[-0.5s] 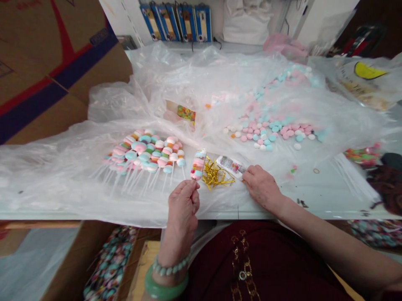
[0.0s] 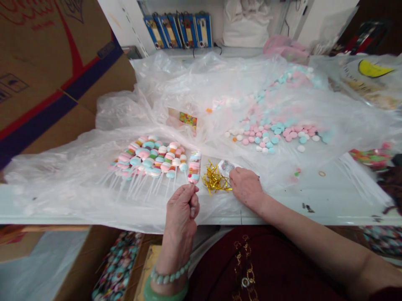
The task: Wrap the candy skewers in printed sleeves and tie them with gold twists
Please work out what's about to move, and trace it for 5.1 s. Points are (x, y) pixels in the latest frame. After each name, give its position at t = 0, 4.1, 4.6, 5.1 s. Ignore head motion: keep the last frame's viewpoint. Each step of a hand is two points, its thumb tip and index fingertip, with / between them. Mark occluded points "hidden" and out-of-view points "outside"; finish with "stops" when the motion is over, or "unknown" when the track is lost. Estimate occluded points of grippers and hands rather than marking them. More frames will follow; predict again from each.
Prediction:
right hand: (232, 177)/(233, 179) (240, 175)/(239, 175) (242, 175)/(244, 170) (248, 171)/(245, 174)

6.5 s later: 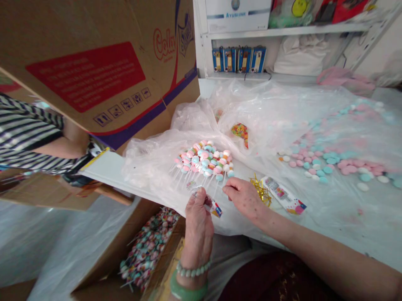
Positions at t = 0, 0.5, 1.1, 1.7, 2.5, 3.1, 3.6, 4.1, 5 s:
clear printed candy sleeve: (206, 201) (196, 205) (197, 203) (196, 193) (219, 181) (232, 184) (245, 189) (241, 186) (217, 176)
pink and white marshmallow skewer with orange and green jellies: hidden hidden (218, 169) (236, 198) (258, 192) (252, 172) (254, 168) (251, 171) (256, 195)
left hand: (204, 188)/(204, 195) (193, 190)/(192, 199) (192, 190)/(192, 198) (192, 184)/(195, 183) (224, 177)/(226, 176) (229, 175)/(231, 175) (247, 176)/(245, 180) (251, 183)/(247, 187) (221, 180)/(227, 177)
right hand: (225, 186)/(226, 194) (213, 184)/(214, 185) (211, 182)/(213, 183) (261, 217)/(266, 229) (283, 212)/(285, 221) (270, 191)/(271, 200) (259, 189)/(257, 193) (255, 190)/(255, 196) (277, 213)/(264, 210)

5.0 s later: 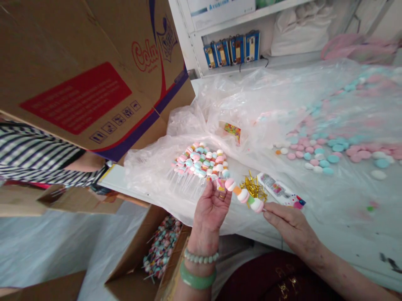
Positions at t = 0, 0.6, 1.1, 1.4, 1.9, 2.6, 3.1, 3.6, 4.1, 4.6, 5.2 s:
clear printed candy sleeve: (207, 179) (207, 178) (204, 185) (209, 187) (208, 185) (210, 182) (211, 184) (211, 183) (210, 184) (222, 186) (223, 185)
pink and white marshmallow skewer with orange and green jellies: (244, 196) (246, 198) (245, 203) (248, 196) (251, 190) (246, 197) (247, 195) (250, 193) (247, 197) (246, 198) (244, 200)
left hand: (211, 182)/(215, 179) (207, 179)/(208, 177) (209, 183)/(210, 186) (210, 185)/(213, 187) (209, 186)/(212, 187) (214, 187)/(220, 182) (217, 187)/(220, 186) (215, 186)/(218, 187) (215, 183)/(217, 185) (231, 188)/(232, 185) (234, 188)/(237, 186)
right hand: (264, 214)/(253, 211) (274, 215)/(266, 209) (273, 213)/(265, 209) (271, 211)/(263, 206) (276, 208)/(268, 203) (266, 211)/(259, 211) (267, 209)/(261, 210) (275, 209)/(266, 204) (277, 214)/(266, 209) (267, 212)/(262, 215) (261, 215)/(260, 223)

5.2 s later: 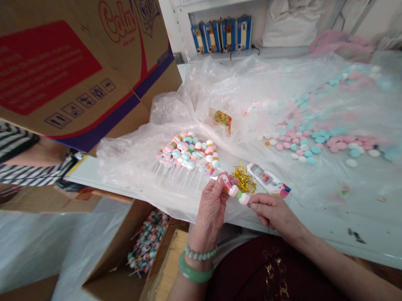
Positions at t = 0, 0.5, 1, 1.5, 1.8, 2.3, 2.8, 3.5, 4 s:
left hand: (224, 178)/(227, 176) (215, 175)/(222, 175) (219, 176)/(228, 177) (223, 176)/(232, 179) (218, 178)/(217, 172) (218, 176)/(221, 172) (216, 175)/(219, 173) (219, 177)/(223, 174) (214, 174)/(220, 173)

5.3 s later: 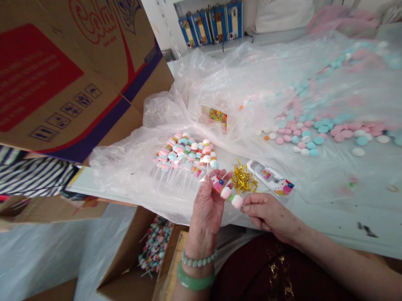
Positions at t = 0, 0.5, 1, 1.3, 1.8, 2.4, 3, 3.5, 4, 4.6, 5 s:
clear printed candy sleeve: (207, 176) (214, 178) (211, 181) (209, 185) (204, 186) (211, 188) (210, 182) (211, 179) (200, 181) (233, 178) (231, 170)
pink and white marshmallow skewer with orange and green jellies: (225, 192) (228, 187) (223, 189) (221, 191) (220, 190) (217, 190) (210, 182) (211, 179) (200, 181) (233, 178) (231, 170)
left hand: (210, 176)/(218, 173) (223, 179)/(230, 176) (208, 173)/(217, 174) (202, 174)/(213, 174) (204, 175)/(213, 179) (206, 174)/(214, 172) (219, 178)/(222, 177) (236, 187)/(236, 179) (227, 178)/(232, 176) (245, 198)/(251, 214) (227, 188)/(231, 195)
right hand: (241, 208)/(245, 214) (244, 204)/(244, 206) (238, 205)/(240, 208) (237, 204)/(239, 207) (239, 198)/(243, 208) (234, 202)/(236, 205) (239, 194)/(239, 203) (243, 193)/(233, 194) (228, 192)/(226, 197) (234, 195)/(233, 188) (241, 166)/(240, 169)

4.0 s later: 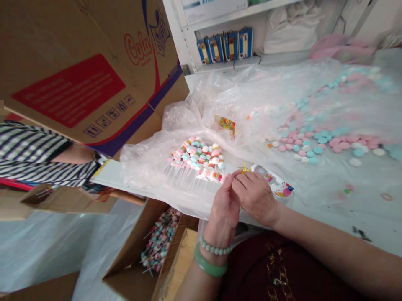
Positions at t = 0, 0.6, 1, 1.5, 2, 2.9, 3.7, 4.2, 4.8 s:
clear printed candy sleeve: (212, 176) (240, 174) (238, 168) (214, 160) (210, 158) (228, 159) (226, 155) (253, 233) (212, 209)
pink and white marshmallow skewer with orange and green jellies: (212, 176) (240, 174) (238, 168) (214, 160) (210, 158) (228, 159) (226, 155) (251, 230) (212, 209)
gold twist tie: hidden hidden hidden hidden hidden hidden (229, 173) (227, 180) (225, 191)
left hand: (234, 174)/(238, 173) (249, 190)/(254, 204) (234, 183)/(237, 190) (216, 173)/(216, 182) (212, 170)/(213, 178) (230, 172)/(230, 177) (227, 166)/(226, 179) (230, 202)/(221, 207) (211, 184)/(225, 189)
right hand: (235, 187)/(232, 192) (240, 187)/(239, 182) (247, 164)/(246, 167) (255, 169)/(249, 170) (248, 166)/(246, 169) (259, 164)/(259, 169) (229, 172)/(231, 174) (236, 205)/(237, 212) (220, 182)/(225, 186)

